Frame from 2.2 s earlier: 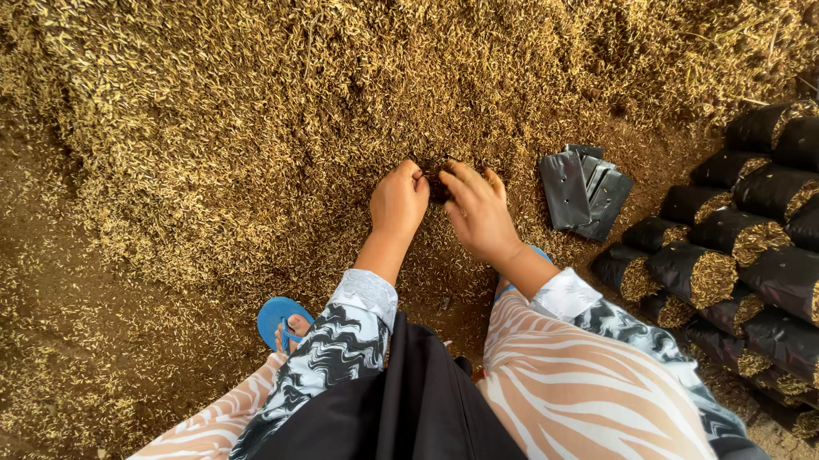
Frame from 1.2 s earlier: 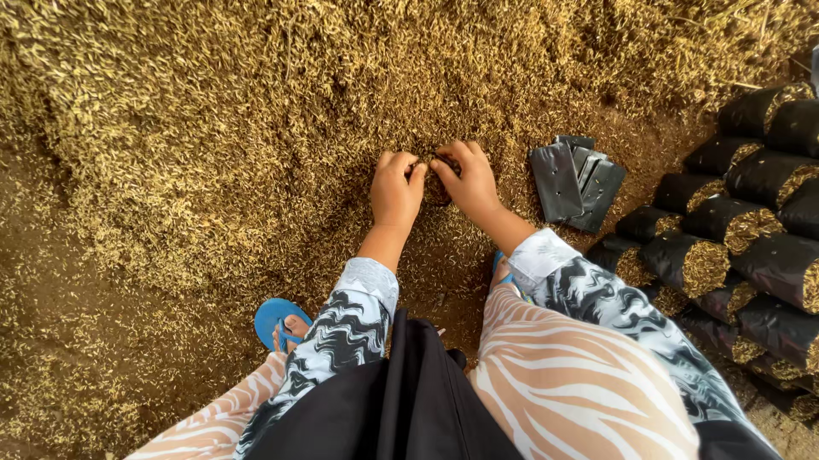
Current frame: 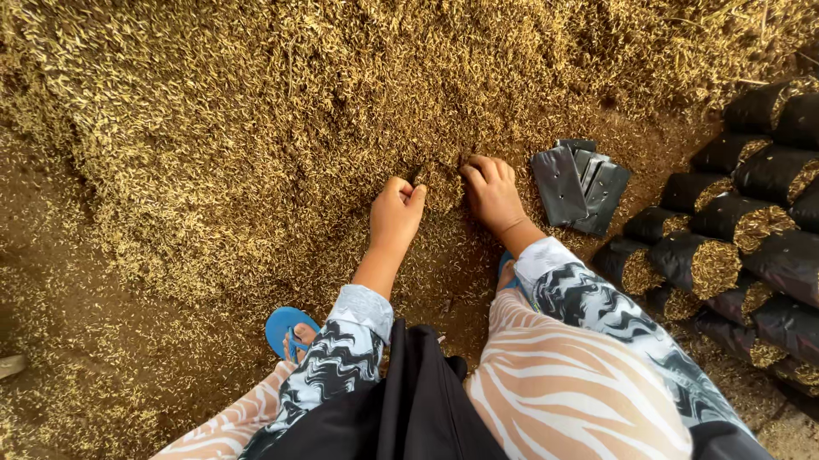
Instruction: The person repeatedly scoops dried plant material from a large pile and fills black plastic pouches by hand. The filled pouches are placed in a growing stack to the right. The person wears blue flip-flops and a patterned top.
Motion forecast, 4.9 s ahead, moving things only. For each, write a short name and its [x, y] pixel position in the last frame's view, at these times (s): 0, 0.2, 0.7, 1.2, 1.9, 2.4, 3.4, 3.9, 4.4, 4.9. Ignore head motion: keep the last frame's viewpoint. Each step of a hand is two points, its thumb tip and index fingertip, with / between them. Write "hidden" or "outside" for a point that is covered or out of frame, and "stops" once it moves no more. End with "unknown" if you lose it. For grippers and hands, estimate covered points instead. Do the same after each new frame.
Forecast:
black plastic pouch filled with husks: [439, 187] [440, 187] [434, 185] [440, 182] [436, 185] [427, 191] [814, 201] outside outside outside
left hand: [423, 187]/[411, 197] [424, 188]/[410, 199] [418, 191]/[413, 198] [420, 176]/[410, 175] [418, 189]/[407, 199] [413, 189]/[405, 196] [623, 210]/[618, 197] [631, 225]/[629, 216] [625, 223]/[623, 213] [599, 208]/[595, 206]
right hand: [470, 183]/[462, 164] [478, 167]/[471, 158] [449, 211]/[443, 179] [465, 192]/[462, 162] [457, 178]/[452, 164] [427, 231]/[424, 184] outside outside outside [813, 189]/[818, 169]

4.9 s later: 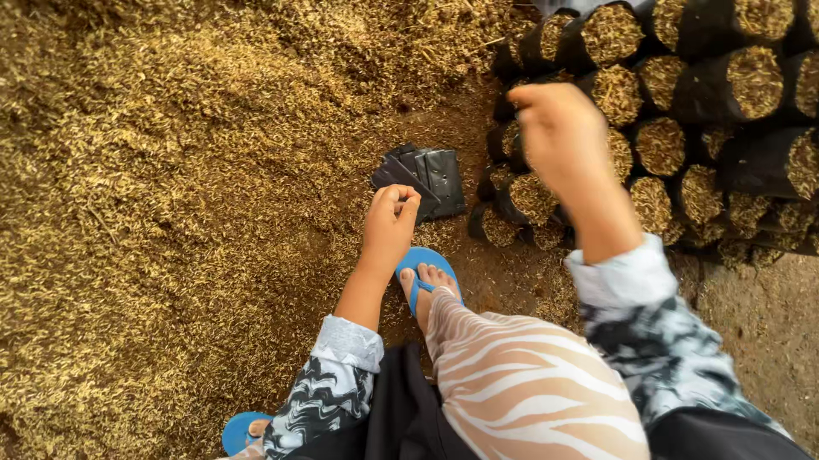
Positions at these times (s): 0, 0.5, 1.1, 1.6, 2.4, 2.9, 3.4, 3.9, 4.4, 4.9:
black plastic pouch: [402, 176] [398, 179] [361, 204] [365, 204] [383, 190] [434, 144] [397, 170] [363, 189] [367, 170] [361, 174]
flat black plastic pouch: hidden hidden hidden hidden [325, 210] [397, 186] [353, 202] stops
left hand: [416, 199]/[416, 198] [392, 215]/[392, 216] [348, 205]/[359, 208] [348, 207]/[360, 208] [349, 202]/[357, 211] [406, 190]/[405, 191] [377, 169]/[375, 167] [348, 196]/[339, 193] [339, 202]/[332, 201] [363, 216]/[337, 198]
right hand: [531, 116]/[524, 99] [406, 194]/[419, 171] [357, 221]/[361, 196] [369, 199]/[369, 198] [381, 191]/[379, 192] [435, 150]/[438, 152] [394, 183]/[403, 184] [363, 187]/[365, 180] [361, 179]/[352, 174] [358, 183]/[360, 180]

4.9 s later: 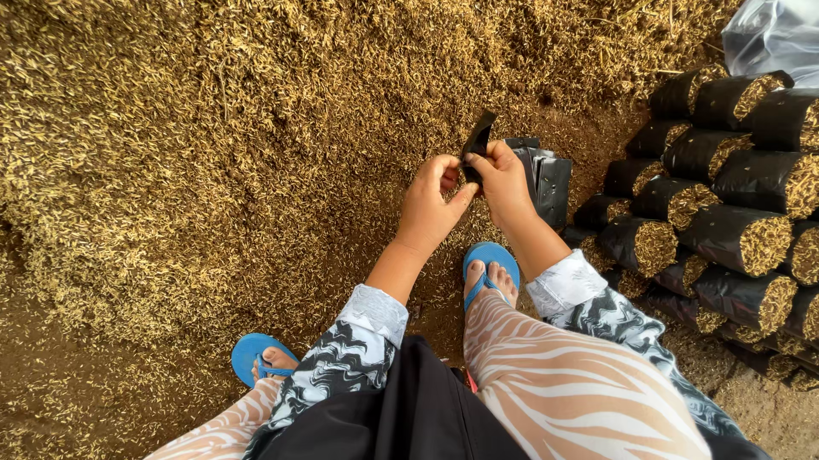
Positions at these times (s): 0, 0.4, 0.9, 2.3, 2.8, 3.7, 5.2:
black plastic pouch: [476, 148] [473, 153] [460, 157] [460, 170] [445, 179] [445, 177] [438, 187]
left hand: [476, 189]/[457, 162] [456, 176]/[452, 176] [449, 170]/[443, 170] [451, 173]/[434, 172] [413, 169]/[413, 167] [410, 174]/[406, 175] [409, 168]/[403, 165]
right hand: [472, 156]/[475, 153] [475, 155]/[483, 152] [467, 172]/[482, 137] [477, 172]/[482, 150] [471, 179]/[468, 165] [452, 210]/[472, 203] [446, 178]/[437, 194]

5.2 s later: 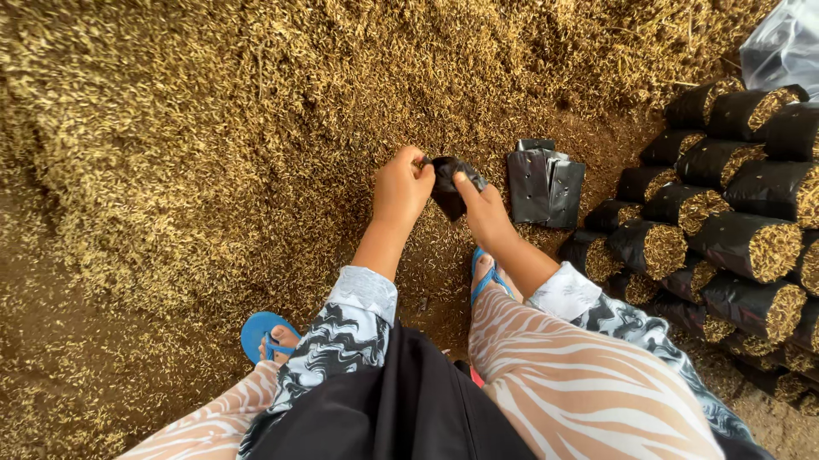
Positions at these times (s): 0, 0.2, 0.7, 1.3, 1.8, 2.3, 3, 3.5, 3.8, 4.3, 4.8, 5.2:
black plastic pouch: [453, 185] [452, 190] [430, 198] [382, 226] [401, 209] [404, 201] [407, 201] [405, 200] [404, 195] [403, 198] stops
left hand: [426, 165]/[420, 162] [422, 170]/[417, 170] [441, 221]/[420, 190] [364, 216]/[359, 219] [386, 202]/[379, 202] [391, 195]/[384, 197] [391, 196]/[382, 190] [395, 200]/[377, 189] [397, 202]/[384, 205] [395, 197]/[389, 199] [394, 199]/[388, 206] [392, 203]/[384, 211]
right hand: [461, 177]/[450, 193] [467, 176]/[451, 180] [457, 170]/[409, 187] [454, 220]/[436, 215] [386, 152]/[387, 93] [416, 139]/[415, 127] [425, 196]/[430, 178] [346, 155]/[323, 113] [372, 139]/[339, 115] [408, 193]/[404, 177] [428, 205]/[431, 186] [392, 160]/[373, 130]

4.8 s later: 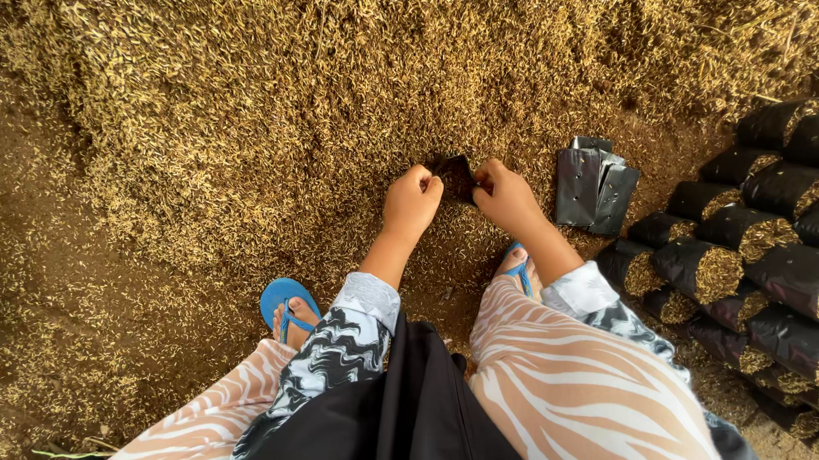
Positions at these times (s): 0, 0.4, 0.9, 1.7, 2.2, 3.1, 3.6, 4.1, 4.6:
black plastic pouch: [453, 179] [451, 182] [449, 184] [451, 182] [445, 185] [451, 188] [452, 186] [443, 183] [419, 153]
left hand: [438, 177]/[430, 184] [435, 181]/[426, 189] [436, 181]/[427, 189] [432, 185]/[427, 189] [427, 189]/[422, 193] [433, 185]/[429, 189] [435, 185]/[430, 186] [417, 184]/[418, 179] [377, 161]/[378, 171]
right hand: [473, 188]/[477, 168] [444, 136]/[430, 101] [467, 123]/[471, 110] [481, 150]/[502, 117] [438, 148]/[436, 125] [486, 121]/[484, 115] [467, 172]/[461, 168] [515, 138]/[532, 116] [432, 210]/[425, 183]

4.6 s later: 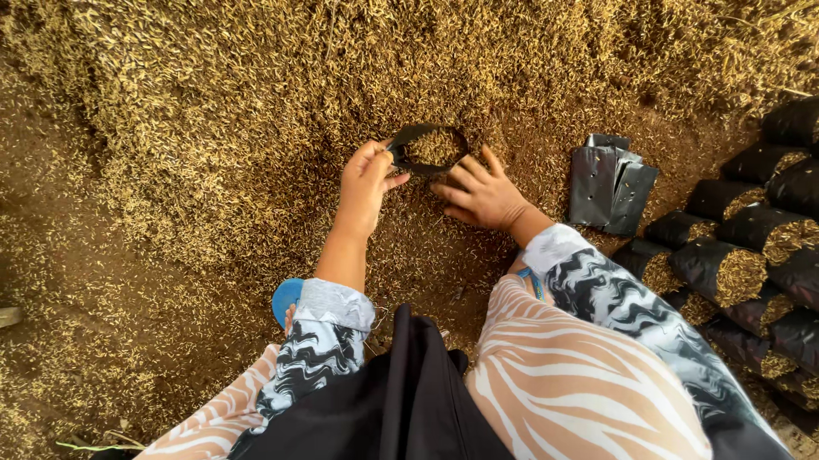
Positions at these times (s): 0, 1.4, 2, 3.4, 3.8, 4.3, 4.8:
black plastic pouch: [430, 148] [470, 166] [473, 165] [489, 165] [470, 168] [480, 165] [480, 163]
left hand: [388, 156]/[389, 167] [455, 169]/[455, 168] [464, 163]/[457, 163] [473, 153]/[463, 142] [464, 189]/[450, 182] [464, 150]/[462, 148] [462, 150]/[460, 151]
right hand: [444, 206]/[436, 178] [480, 156]/[472, 146] [484, 199]/[471, 163] [485, 176]/[503, 173] [498, 165]/[487, 144] [489, 194]/[474, 154] [488, 198]/[468, 155]

